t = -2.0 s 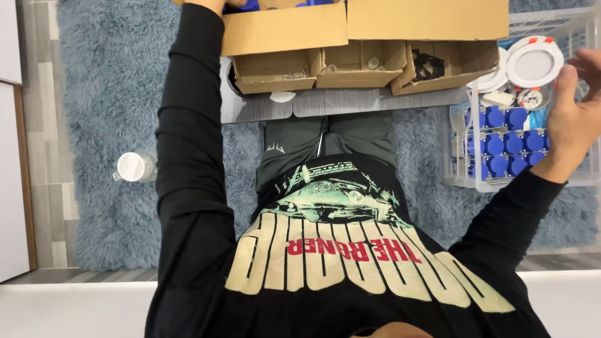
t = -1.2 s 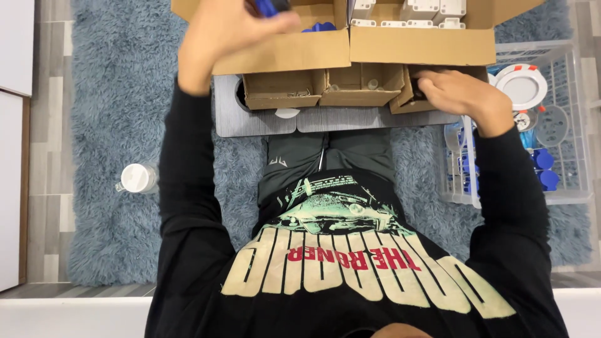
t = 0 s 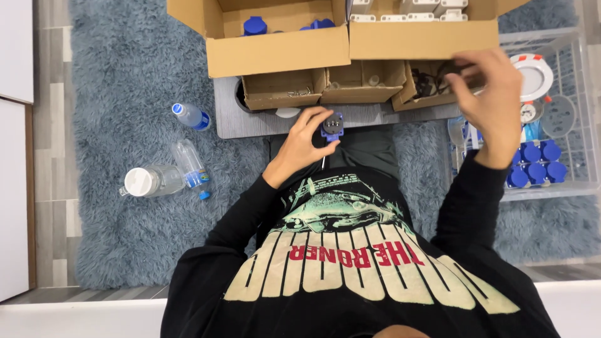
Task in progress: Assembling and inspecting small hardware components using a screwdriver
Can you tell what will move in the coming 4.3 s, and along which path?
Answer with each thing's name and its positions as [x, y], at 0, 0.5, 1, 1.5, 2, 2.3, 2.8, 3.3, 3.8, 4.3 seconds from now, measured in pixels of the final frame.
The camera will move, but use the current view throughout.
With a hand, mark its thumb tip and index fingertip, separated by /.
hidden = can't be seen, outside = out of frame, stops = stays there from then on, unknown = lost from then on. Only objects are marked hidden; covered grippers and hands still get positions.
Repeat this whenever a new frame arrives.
black rubber gasket: [454, 73] [428, 109] [342, 120] [338, 119] [337, 119] [336, 119] [337, 120] [337, 120] [336, 122] [342, 132]
left hand: [336, 141]/[332, 112] [340, 136]/[331, 109] [331, 132]/[330, 117] [325, 125]/[328, 123] [328, 126]/[329, 123] [329, 126]/[330, 124] [326, 131]/[329, 129] [327, 134]/[329, 134] [339, 141]/[325, 119] [340, 144]/[332, 125]
right hand: [448, 76]/[453, 59] [438, 104]/[446, 95] [357, 125]/[357, 119] [347, 122]/[348, 120] [347, 121]/[346, 120] [346, 120]/[346, 120] [348, 125]/[347, 128] [348, 128]/[345, 128] [350, 129]/[347, 128] [356, 123]/[355, 119]

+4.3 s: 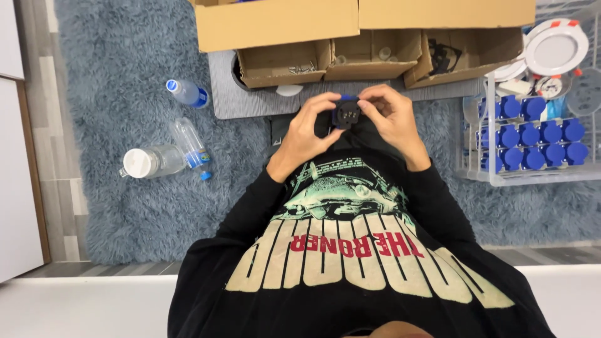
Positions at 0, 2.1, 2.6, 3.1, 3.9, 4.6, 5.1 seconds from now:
blue socket with black terminal core: [347, 111] [324, 98] [324, 98] [325, 98] [313, 100] [344, 113] [347, 117]
black rubber gasket: [347, 112] [325, 97] [325, 97] [327, 97] [315, 99] hidden hidden
white plastic socket housing: hidden outside outside outside [403, 100] [359, 114] [357, 117]
left hand: [344, 126]/[335, 105] [331, 112]/[324, 83] [332, 111]/[323, 83] [334, 115]/[323, 83] [325, 121]/[310, 78] [349, 132]/[349, 99] [350, 133]/[352, 105]
right hand: [362, 102]/[361, 96] outside outside outside [385, 124]/[399, 74] [343, 133]/[350, 96] [345, 132]/[349, 99]

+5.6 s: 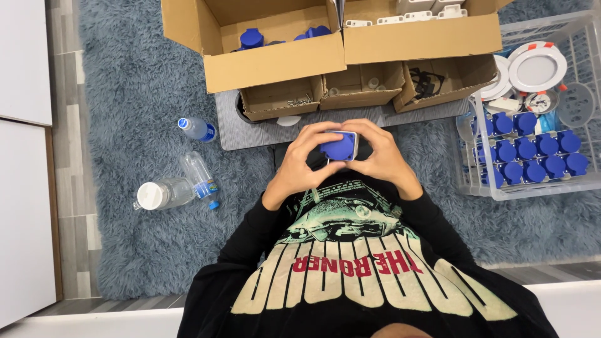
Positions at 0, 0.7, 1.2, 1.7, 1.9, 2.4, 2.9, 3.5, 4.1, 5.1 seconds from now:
blue socket with black terminal core: [339, 146] [322, 154] [311, 150] [318, 150] [316, 148] [309, 146] [312, 142] [320, 149] [337, 163] [325, 130]
white plastic socket housing: [349, 146] [324, 141] [317, 134] [321, 134] [320, 129] [313, 129] [316, 126] [320, 129] [330, 145] [314, 134]
small translucent cable plug: hidden hidden hidden hidden hidden [368, 89] [336, 133] [341, 135] hidden hidden
left hand: [345, 165]/[343, 136] [335, 163]/[325, 128] [322, 157]/[314, 128] [323, 157]/[307, 130] [320, 153]/[306, 122] [313, 148]/[306, 115] [311, 139]/[307, 113] [326, 153]/[308, 113] [347, 174]/[326, 125] [335, 148]/[317, 118]
right hand: [339, 160]/[340, 130] [328, 169]/[324, 134] [346, 85]/[356, 94] [332, 84]/[361, 96] [330, 79]/[354, 94] [361, 99]/[361, 83] [336, 140]/[334, 127] [340, 139]/[341, 131] [353, 131]/[342, 136] [337, 148]/[337, 150]

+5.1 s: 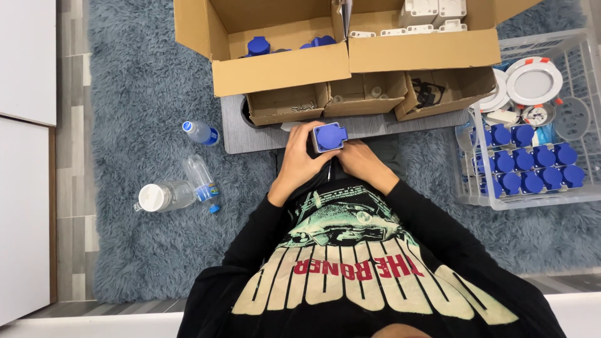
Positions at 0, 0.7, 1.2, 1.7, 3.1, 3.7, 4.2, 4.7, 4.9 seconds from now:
orange-handled screwdriver: hidden [346, 163] [349, 162] [353, 160] [388, 111] [351, 93] [331, 93] [323, 96] [325, 97]
left hand: [339, 154]/[322, 123] [336, 145]/[315, 115] [354, 194]/[353, 171] [345, 180]/[354, 179] [332, 170]/[332, 169] [344, 178]/[342, 177] stops
right hand: [339, 154]/[339, 156] [351, 152]/[345, 151] [354, 151]/[349, 150] [354, 154]/[350, 154] [435, 119]/[456, 106] [382, 100]/[398, 86] [345, 100]/[352, 89] [333, 104]/[330, 91] [335, 105]/[335, 93]

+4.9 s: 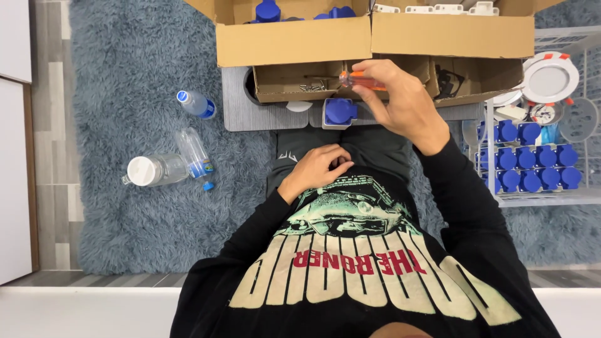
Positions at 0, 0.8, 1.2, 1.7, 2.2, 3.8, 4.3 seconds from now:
orange-handled screwdriver: [349, 79] [402, 72] [420, 73] [425, 76] [424, 84] [381, 65] [385, 56]
small metal screw: hidden [316, 67] [314, 70] [312, 77] [314, 80] [357, 99] [356, 101]
left hand: [351, 164]/[348, 161] [317, 124]/[318, 123] [312, 85]/[308, 66] [313, 82]/[315, 72] [312, 82]/[315, 76] [356, 121]/[344, 110] [355, 122]/[344, 110]
right hand: [357, 88]/[358, 75] [431, 80]/[456, 64] [462, 77]/[493, 62] [474, 79]/[503, 64] [469, 88]/[503, 74] [393, 59]/[387, 54] [347, 65]/outside

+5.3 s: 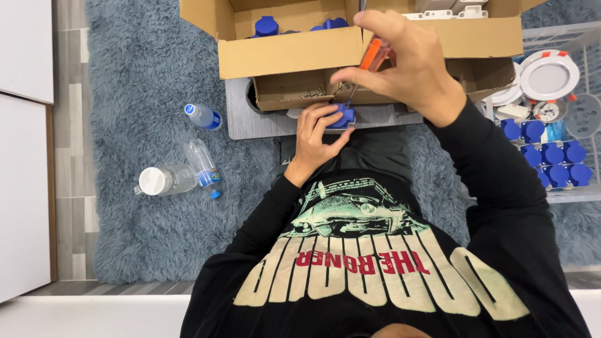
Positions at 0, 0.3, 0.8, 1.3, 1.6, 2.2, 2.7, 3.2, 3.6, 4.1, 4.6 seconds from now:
orange-handled screwdriver: [366, 68] [364, 70] [366, 66] [363, 72] [364, 66] [360, 75] [366, 71] [361, 74] stops
right hand: [331, 83]/[362, 19] [378, 67]/[356, 10] [336, 66]/[367, 15] [372, 72]/[354, 26] [342, 69]/[368, 26] [365, 82]/[347, 35] [331, 81]/[361, 24] [359, 80]/[351, 36] [335, 76]/[348, 37] [351, 83]/[349, 37] [342, 68]/[362, 29]

